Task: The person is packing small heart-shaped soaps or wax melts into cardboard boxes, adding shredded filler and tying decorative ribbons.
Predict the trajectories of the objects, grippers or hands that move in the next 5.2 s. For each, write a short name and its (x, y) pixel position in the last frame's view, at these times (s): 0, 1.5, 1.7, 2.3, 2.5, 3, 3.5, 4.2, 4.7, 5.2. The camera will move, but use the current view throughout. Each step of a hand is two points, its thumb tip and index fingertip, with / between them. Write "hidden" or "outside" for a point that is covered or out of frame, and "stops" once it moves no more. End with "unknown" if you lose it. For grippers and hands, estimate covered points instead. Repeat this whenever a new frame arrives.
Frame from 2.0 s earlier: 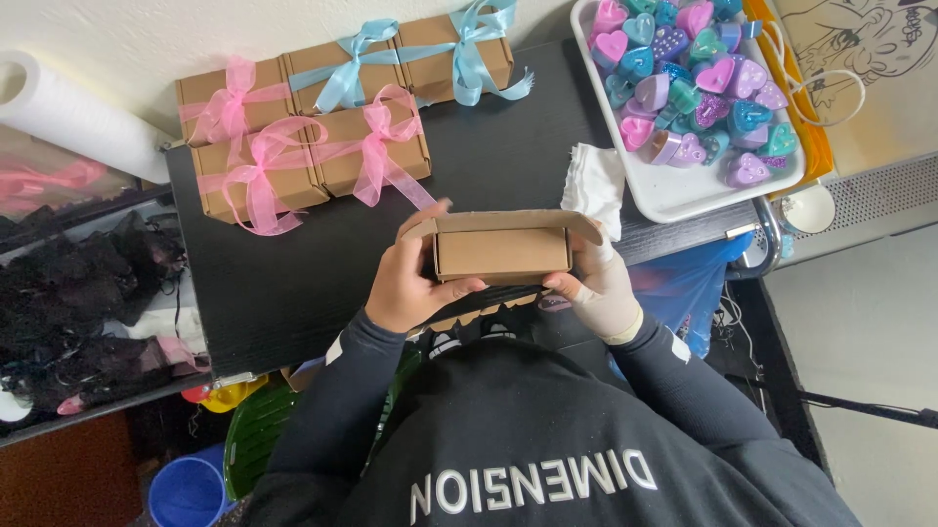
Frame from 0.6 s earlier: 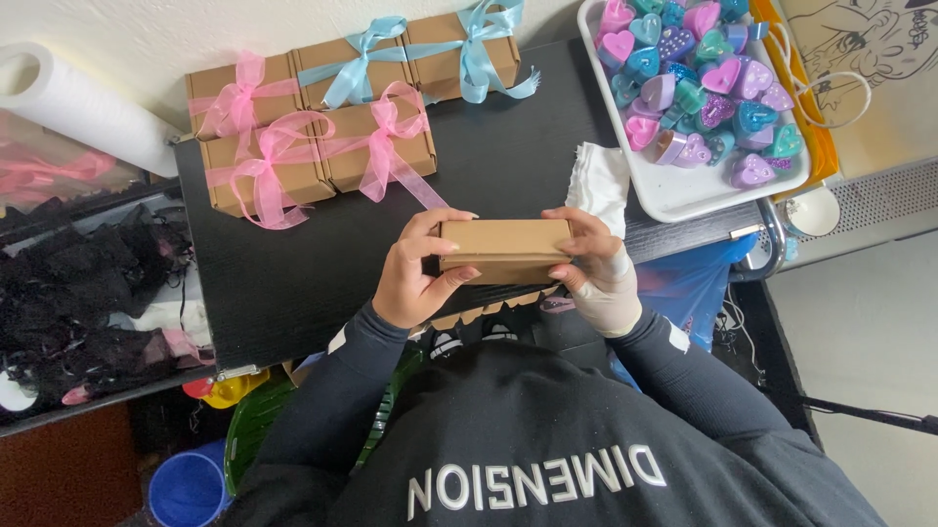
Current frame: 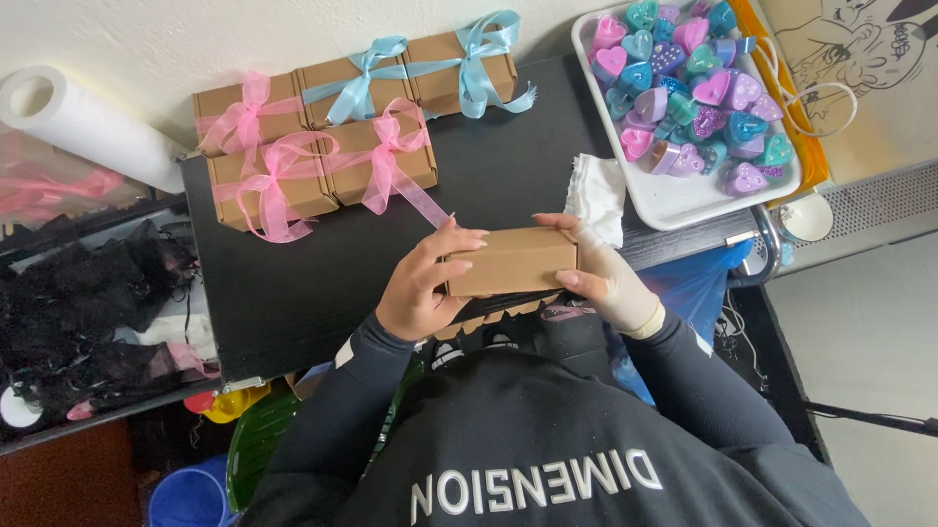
small brown cardboard box: (509, 262) (521, 242) stops
pink satin ribbon: hidden (694, 306) (694, 306) (683, 290) (689, 287) (718, 292) (772, 293) (915, 323) (786, 340) (558, 307)
blue plastic bag: (686, 293) (650, 310) (664, 303) (659, 310) (664, 309) (675, 305) (676, 311) (707, 318) stops
left hand: (484, 287)/(468, 264) (607, 349)/(616, 340) (601, 347)/(610, 328) (583, 312)/(582, 295) (584, 311)/(584, 293) (581, 308)/(578, 288) (587, 308)/(579, 286) (607, 323)/(617, 301) (552, 323)/(526, 342) (308, 302)/(320, 319)
right hand: (560, 278)/(539, 216) (600, 306)/(594, 296) (594, 301)/(583, 298) (644, 310)/(642, 284) (647, 306)/(644, 300) (662, 299)/(663, 280) (707, 296)/(728, 272) (667, 323)/(646, 295) (621, 334)/(593, 298) (649, 303)/(609, 288)

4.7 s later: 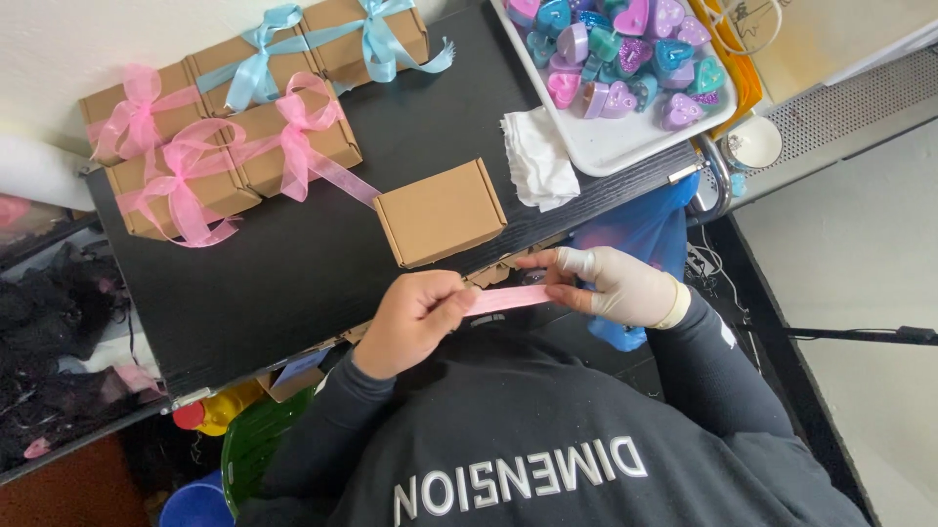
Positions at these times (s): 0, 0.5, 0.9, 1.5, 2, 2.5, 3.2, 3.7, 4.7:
small brown cardboard box: (440, 212) (440, 212) (440, 212) (440, 212) (440, 212) (440, 212) (446, 218) (396, 260) (413, 266)
pink satin ribbon: (507, 297) (314, 289) hidden hidden (226, 357) (227, 313) (238, 385) (22, 488) (271, 279)
left hand: (471, 296)/(451, 320) (196, 314)/(215, 329) (346, 316)/(344, 268) (445, 307)/(446, 302) (336, 307)/(336, 319) (15, 363)/(68, 364) (360, 305)/(377, 293) (390, 299)/(406, 283) (380, 258)/(358, 239)
right hand: (552, 297)/(520, 263) (581, 260)/(539, 250) (511, 275)/(488, 281) (517, 307)/(502, 284) (549, 290)/(574, 309) (544, 274)/(537, 275) (467, 260)/(424, 177) (400, 334)/(389, 212) (472, 179)/(455, 143)

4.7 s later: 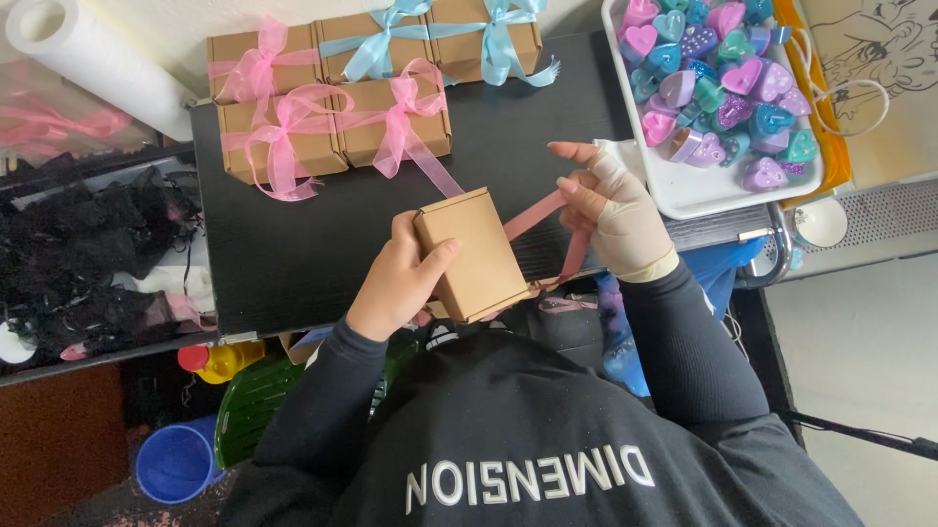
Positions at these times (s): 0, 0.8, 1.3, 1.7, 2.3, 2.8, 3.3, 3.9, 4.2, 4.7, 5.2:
small brown cardboard box: (472, 256) (471, 237) (481, 254) (479, 250) (469, 259) (471, 260) (473, 258) (475, 256) (469, 256) (458, 255) (473, 263)
pink satin ribbon: (539, 214) (492, 273) (548, 243) (553, 223) (552, 233) (560, 229) (563, 232) (564, 233) (522, 235) (520, 232) (491, 259)
crumpled white cloth: (623, 158) (623, 158) (623, 158) (623, 158) (617, 164) (597, 173) (596, 177) (613, 192) stops
left hand: (455, 240)/(431, 218) (481, 281)/(486, 187) (503, 258)/(493, 185) (509, 315)/(512, 203) (500, 324)/(515, 237) (499, 324)/(519, 236) (502, 320)/(519, 233) (510, 315)/(520, 232) (518, 303)/(512, 238) (505, 282)/(510, 232) (486, 265)/(499, 219)
right hand: (566, 185)/(555, 148) (478, 294)/(473, 244) (559, 215)/(531, 232) (581, 190)/(550, 194) (592, 191)/(569, 215) (615, 176)/(599, 224) (625, 175)/(608, 219) (664, 235)/(691, 133) (541, 318)/(526, 211) (458, 341)/(403, 299) (512, 219)/(500, 188)

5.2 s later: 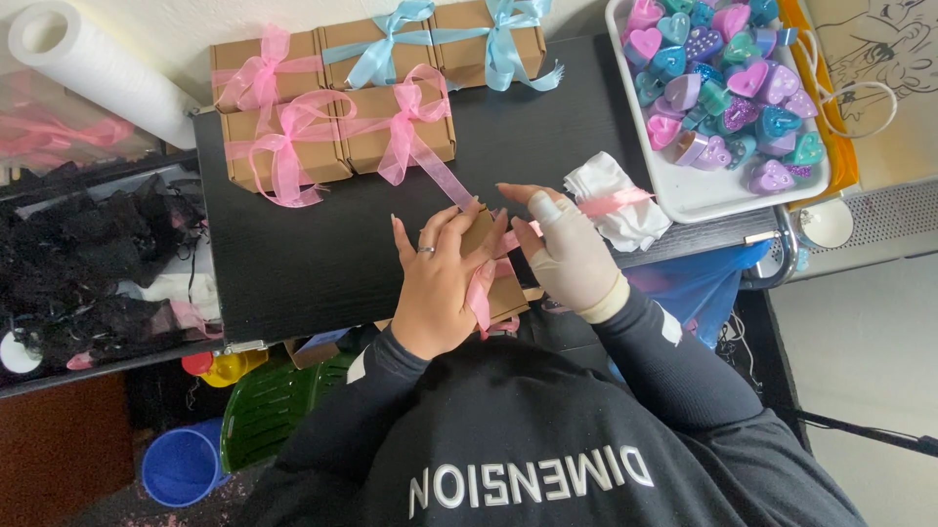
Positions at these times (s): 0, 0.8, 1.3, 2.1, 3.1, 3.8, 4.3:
small brown cardboard box: (481, 268) (514, 259) (519, 259) (523, 265) (528, 272) (558, 284) (552, 295)
pink satin ribbon: (498, 263) (513, 256) (512, 259) (517, 268) (525, 276) (558, 290) (552, 299)
left hand: (493, 269)/(505, 222) (491, 263)/(496, 230) (482, 255)/(494, 226) (486, 253)/(500, 222) (466, 253)/(475, 234) (420, 260)/(433, 259) (412, 262)/(451, 260)
right hand: (519, 223)/(507, 192) (537, 239)/(560, 226) (564, 271)/(570, 275) (572, 290)/(572, 311) (585, 294)/(612, 315) (621, 298)/(650, 311) (615, 302)/(644, 310)

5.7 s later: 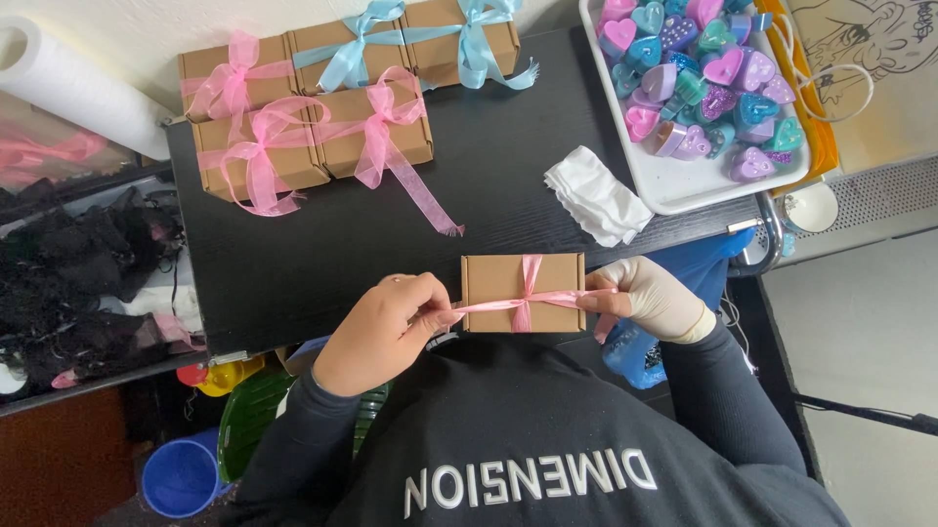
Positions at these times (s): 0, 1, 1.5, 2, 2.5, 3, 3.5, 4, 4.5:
small brown cardboard box: (523, 293) (552, 304) (475, 294) (476, 318) (470, 299) (472, 305) (467, 297) (460, 265) (477, 261)
pink satin ribbon: (525, 300) (561, 305) (478, 295) (476, 321) (469, 300) (467, 305) (463, 300) (467, 261) (481, 252)
left hand: (454, 313)/(439, 309) (446, 321)/(465, 319) (420, 291)/(461, 276) (405, 308)/(467, 288) (402, 270)/(455, 266) (430, 276)/(456, 267) (422, 271)/(449, 262) (431, 251)/(433, 238) (452, 252)/(432, 226)
right hand: (584, 297)/(617, 308) (625, 299)/(651, 299) (550, 294)/(570, 308) (542, 330)/(516, 310) (541, 306)/(562, 315) (537, 324)/(543, 324) (536, 313)/(535, 314) (541, 263)/(559, 283) (526, 269)/(540, 281)

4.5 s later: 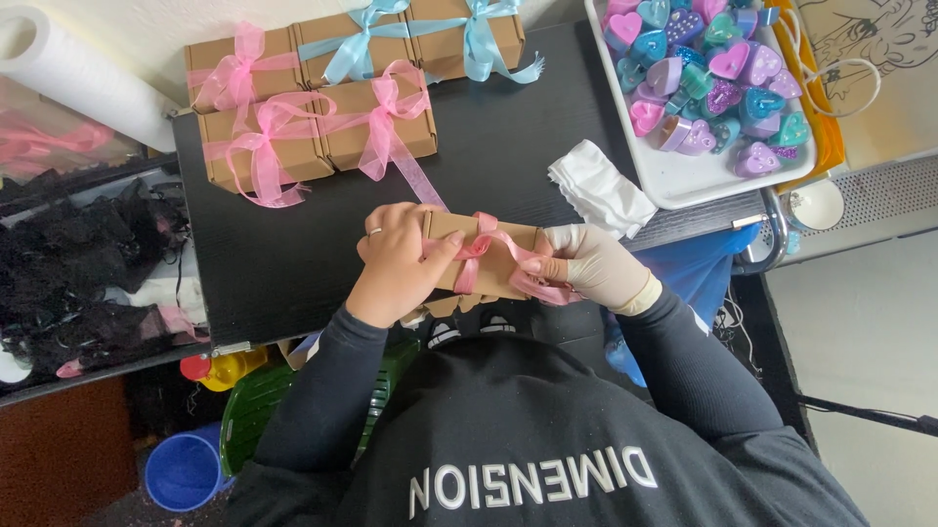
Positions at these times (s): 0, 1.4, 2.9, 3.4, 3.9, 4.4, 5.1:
pink satin ribbon: (485, 246) (463, 246) (469, 243) (473, 258) (482, 256) (486, 250) (489, 242)
left hand: (456, 245)/(437, 219) (357, 166)/(347, 137) (418, 190)/(379, 141) (441, 227)/(422, 231) (483, 263)/(468, 239) (482, 263)/(481, 250) (482, 251)/(478, 212)
right hand: (530, 263)/(544, 276) (536, 248)/(537, 273) (548, 280)/(533, 279) (550, 278)/(539, 288) (561, 275)/(544, 286) (569, 271)/(553, 290) (519, 286)/(529, 261)

